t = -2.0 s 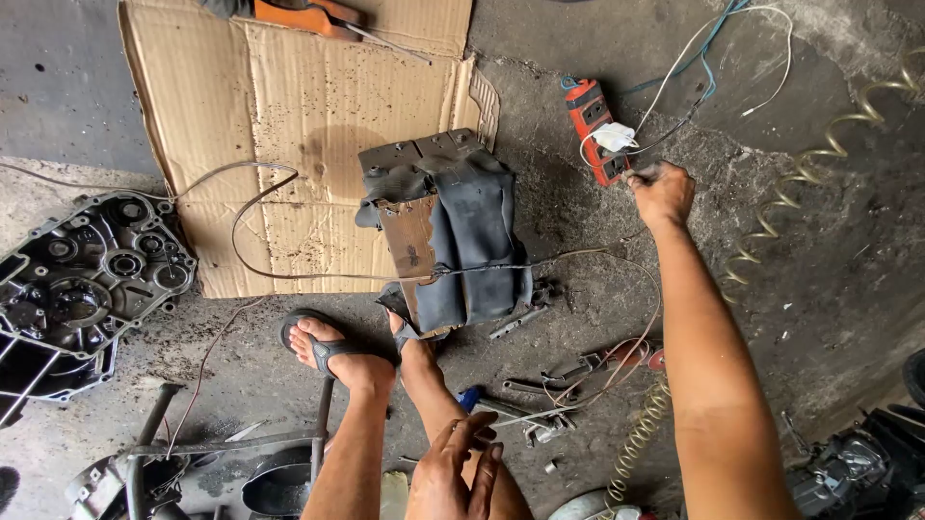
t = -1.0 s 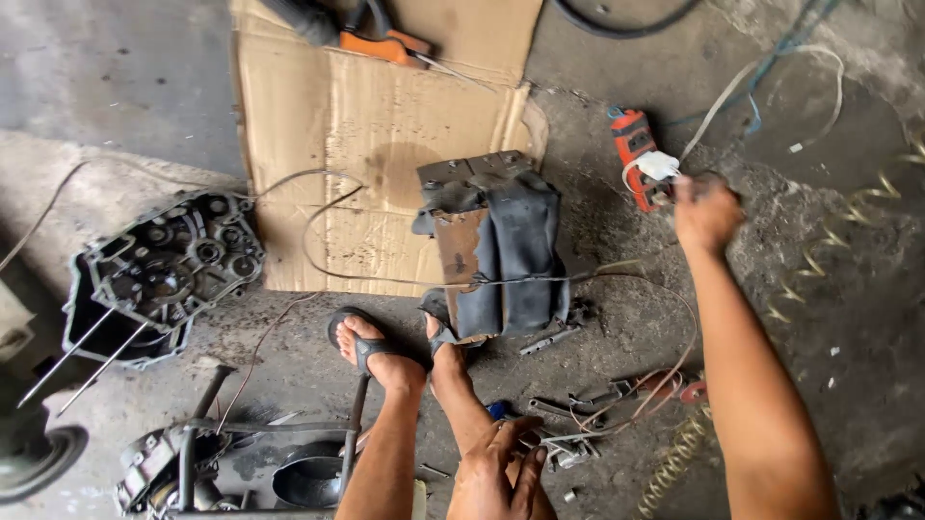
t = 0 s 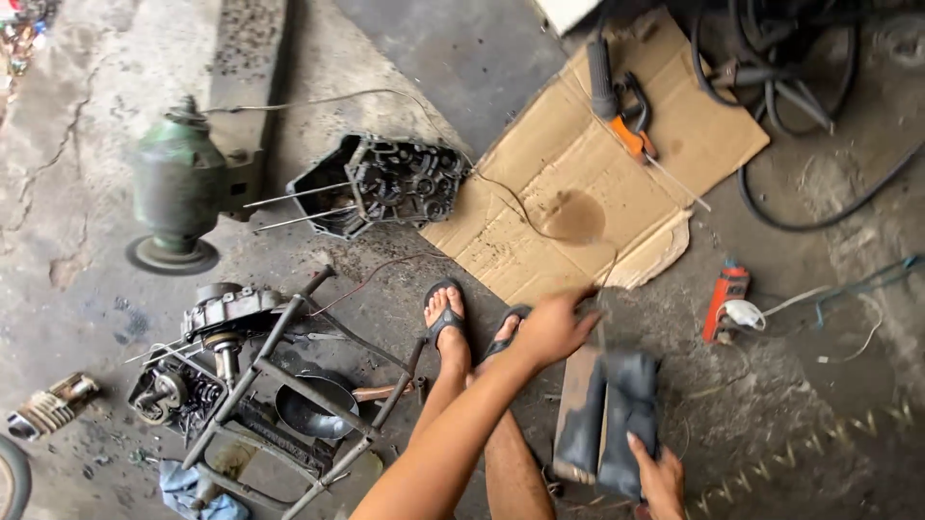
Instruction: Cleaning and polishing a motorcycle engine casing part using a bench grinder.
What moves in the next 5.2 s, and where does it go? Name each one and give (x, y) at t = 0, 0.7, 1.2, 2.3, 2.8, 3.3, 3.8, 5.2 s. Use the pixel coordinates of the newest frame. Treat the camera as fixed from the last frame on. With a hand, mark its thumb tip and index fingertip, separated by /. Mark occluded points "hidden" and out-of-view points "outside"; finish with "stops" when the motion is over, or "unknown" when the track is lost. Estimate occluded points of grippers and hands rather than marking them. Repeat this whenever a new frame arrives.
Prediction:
engine crankcase half with two long studs: (408, 181) (408, 181) (408, 181) (397, 279) (485, 171) (510, 86) outside (380, 311)
small wooden stool with black rubber padding: (608, 419) (726, 312) (631, 258) (612, 232) stops
metal tube engine stand: (296, 404) (296, 404) (296, 404) (296, 404) (296, 404) (455, 378) (471, 389) (506, 494)
left hand: (598, 314)/(595, 289) (404, 467)/(404, 455) (379, 298)/(351, 264) (392, 360)/(383, 355) (414, 378)/(407, 382) (521, 310)/(518, 296) (558, 350)/(561, 343) (321, 338)/(313, 334)
right hand: (634, 430)/(645, 449) (758, 361)/(757, 326) (689, 237)/(696, 202) (452, 249)/(350, 215) (497, 156)/(473, 122) (521, 73)/(483, 45) outside (422, 277)/(412, 264)

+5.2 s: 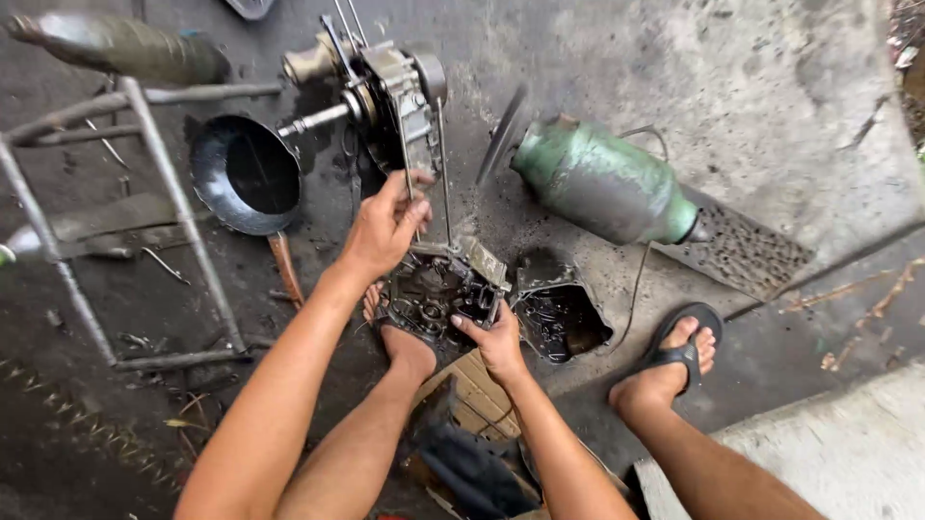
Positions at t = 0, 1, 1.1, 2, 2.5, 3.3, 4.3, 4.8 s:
engine crankcase half with two long studs: (441, 289) (419, 316) (417, 318) (414, 317) (407, 313) (391, 304) (419, 374) (417, 329)
left hand: (425, 203)/(428, 180) (431, 227)/(430, 196) (430, 229)/(429, 200) (423, 213)/(425, 186) (399, 205)/(395, 173) (376, 190)/(367, 158) (414, 301)/(414, 275) (429, 279)/(394, 215)
right hand: (457, 318)/(469, 297) (447, 314)/(441, 299) (448, 315)/(442, 299) (449, 315)/(438, 304) (442, 309)/(433, 299) (427, 301)/(420, 290) (426, 386)/(438, 360) (451, 320)/(446, 306)

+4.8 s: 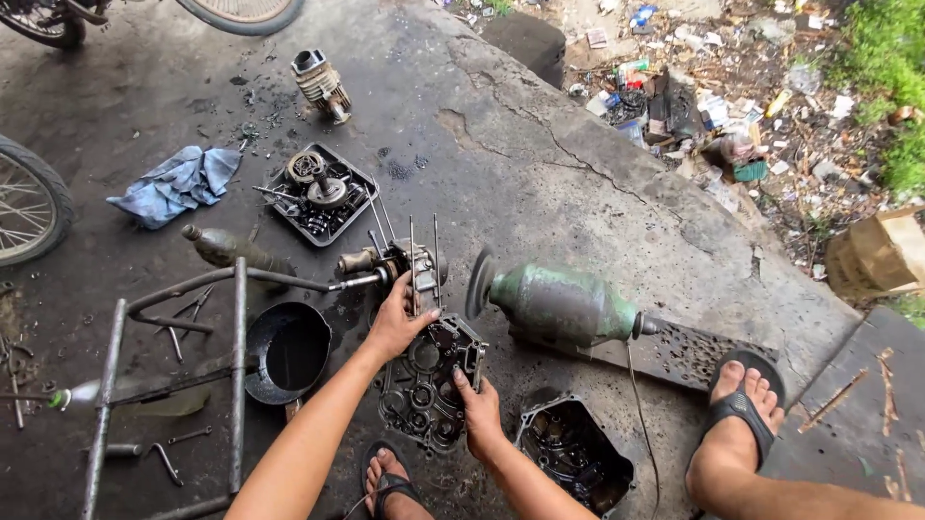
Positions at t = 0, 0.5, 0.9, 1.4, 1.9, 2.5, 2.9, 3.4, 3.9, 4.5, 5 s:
engine crankcase half with two long studs: (431, 383) (434, 377) (429, 367) (426, 360) (432, 376) (429, 370) (428, 362) (420, 346) (417, 336) (422, 340) (430, 342)
left hand: (437, 313)/(414, 270) (444, 309)/(417, 269) (438, 297)/(414, 258) (439, 293)/(416, 249) (455, 309)/(437, 260) (428, 303)/(416, 259) (426, 298)/(396, 267) (403, 276)/(382, 264) (422, 268)/(401, 254) (418, 268)/(397, 260) (403, 276)/(383, 278)
right hand: (459, 374)/(457, 376) (464, 364)/(457, 368) (457, 355)/(450, 360) (454, 352)/(448, 355) (459, 373)/(456, 374) (457, 361)/(454, 367) (451, 347)/(455, 356) (445, 355)/(448, 357) (452, 357)/(445, 352) (454, 355)/(449, 357) (470, 332)/(468, 342)

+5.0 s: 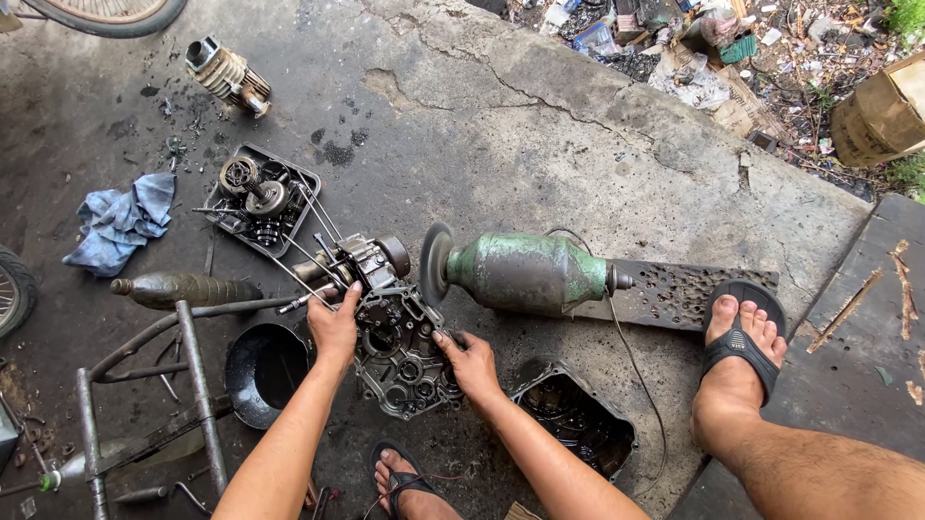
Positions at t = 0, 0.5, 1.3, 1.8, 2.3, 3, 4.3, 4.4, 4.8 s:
engine crankcase half with two long studs: (400, 350) (393, 342) (409, 358) (402, 349) (403, 345) (401, 343) (400, 325) (396, 324) (379, 307)
left hand: (356, 287)/(338, 292) (348, 271)/(323, 279) (359, 295)/(337, 304) (325, 307)/(313, 321) (332, 301)/(317, 317) (338, 299)/(320, 316) (332, 285)/(315, 302) (326, 281)/(309, 295) (312, 268)/(289, 279)
right hand: (436, 333)/(440, 339) (427, 326)/(431, 329) (440, 346)/(451, 341) (452, 350)/(459, 341) (451, 343)/(453, 339) (455, 334)/(454, 336) (452, 319)/(455, 319) (446, 330)/(451, 324) (436, 322)/(434, 315)

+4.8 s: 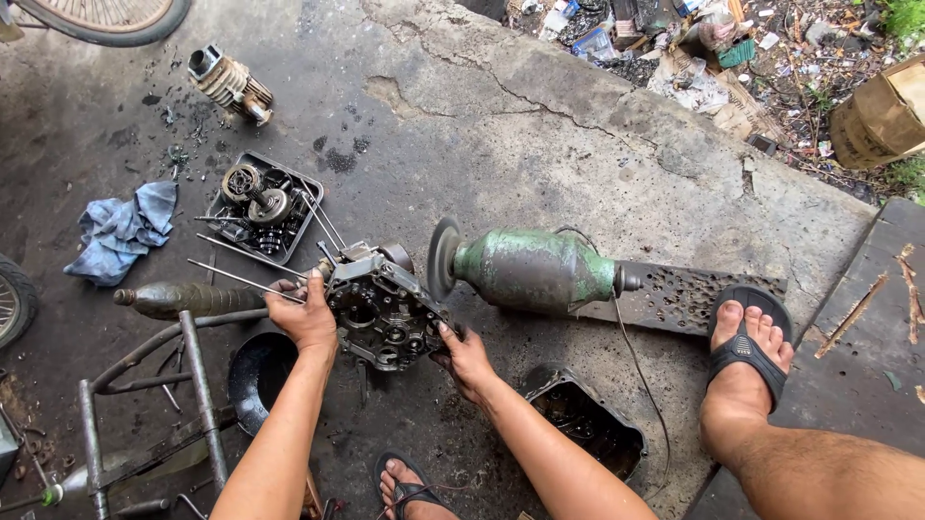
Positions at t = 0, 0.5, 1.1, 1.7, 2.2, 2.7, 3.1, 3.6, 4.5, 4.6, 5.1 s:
engine crankcase half with two long studs: (383, 311) (383, 303) (393, 319) (400, 341) (422, 345) (416, 345) (406, 350) (401, 349) (399, 342) (400, 343) (381, 337)
left hand: (316, 272)/(293, 282) (325, 259)/(297, 267) (340, 272)/(315, 279) (318, 318)/(317, 332) (334, 328)/(317, 345) (374, 314)/(350, 334) (360, 324)/(337, 337) (348, 326)/(330, 330) (340, 315)/(329, 331) (340, 316)/(328, 328) (322, 327)/(309, 325)
right hand: (441, 325)/(438, 319) (438, 324)/(431, 322) (450, 339)/(445, 339) (453, 341)/(462, 331) (478, 330)/(482, 317) (468, 314)/(463, 324) (458, 322)/(459, 323) (452, 340)/(456, 328) (449, 319)/(450, 317) (448, 318)/(451, 315) (434, 325)/(438, 310)

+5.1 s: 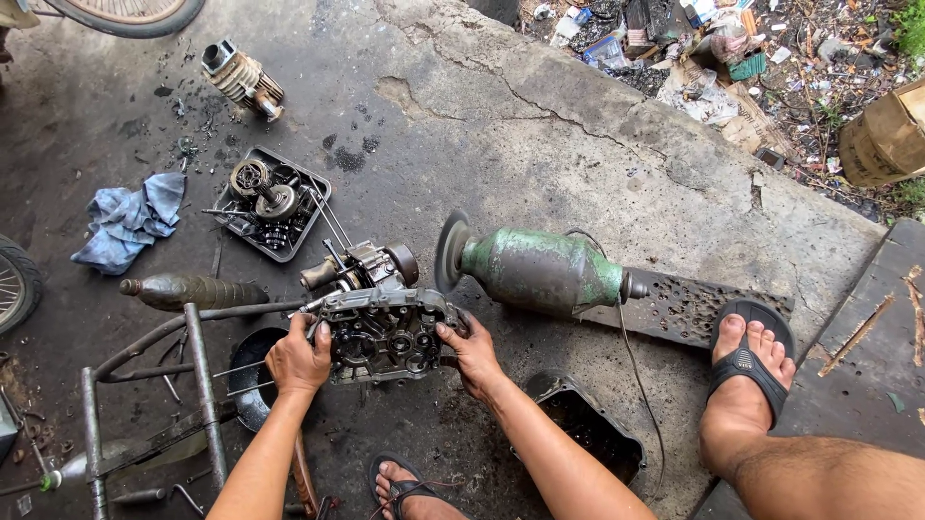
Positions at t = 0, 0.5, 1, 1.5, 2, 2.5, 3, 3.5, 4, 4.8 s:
engine crankcase half with two long studs: (384, 335) (384, 337) (375, 329) (393, 339) (387, 357) (393, 350) (390, 345) (394, 348) (394, 345) (378, 313)
left hand: (326, 323)/(313, 320) (325, 313)/(315, 320) (315, 305)/(303, 309) (343, 306)/(324, 307) (323, 352)/(320, 335) (347, 334)/(335, 346) (339, 341)/(342, 357) (344, 346)/(345, 365) (347, 344)/(348, 374) (331, 314)/(334, 342)
right hand: (438, 325)/(442, 310) (435, 330)/(437, 321) (427, 325)/(428, 316) (445, 347)/(446, 337) (429, 353)/(438, 336) (439, 336)/(444, 332) (428, 325)/(432, 317) (436, 324)/(440, 323) (434, 330)/(440, 326) (423, 314)/(426, 311)

